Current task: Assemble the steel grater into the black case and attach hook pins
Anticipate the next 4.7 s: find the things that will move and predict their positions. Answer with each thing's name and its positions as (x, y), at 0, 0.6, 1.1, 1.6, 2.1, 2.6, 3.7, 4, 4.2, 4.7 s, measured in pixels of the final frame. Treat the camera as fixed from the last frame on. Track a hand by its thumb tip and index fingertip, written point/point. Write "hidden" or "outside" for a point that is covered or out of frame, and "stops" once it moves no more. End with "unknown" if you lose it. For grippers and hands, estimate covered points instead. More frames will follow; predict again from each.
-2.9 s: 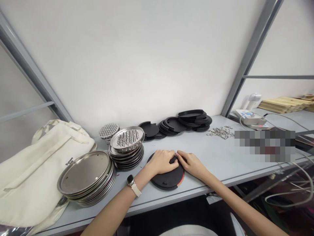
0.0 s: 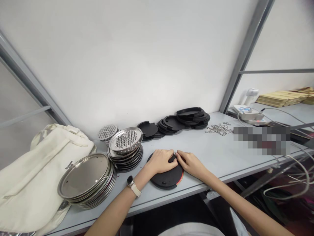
left hand: (175, 160)/(172, 159) (176, 160)/(172, 159) (176, 160)/(172, 159) (176, 162)/(173, 160) (176, 160)/(171, 159) (174, 157)/(168, 156) (175, 160)/(180, 151) (175, 160)/(179, 151) (175, 160)/(179, 151) (175, 160)/(175, 151)

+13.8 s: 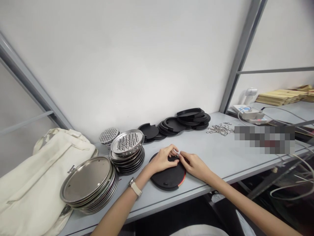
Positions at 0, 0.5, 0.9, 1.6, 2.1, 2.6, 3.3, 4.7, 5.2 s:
left hand: (178, 161)/(179, 153) (178, 162)/(181, 153) (178, 161)/(180, 151) (174, 154)/(178, 154) (174, 153)/(178, 154) (173, 154)/(177, 156) (177, 160)/(180, 151) stops

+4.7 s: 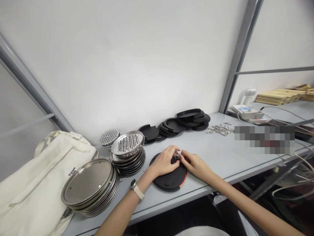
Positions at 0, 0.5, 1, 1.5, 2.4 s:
right hand: (181, 156)/(183, 162) (180, 158)/(179, 161) (180, 158)/(177, 162) (181, 158)/(177, 160) (181, 157)/(177, 159)

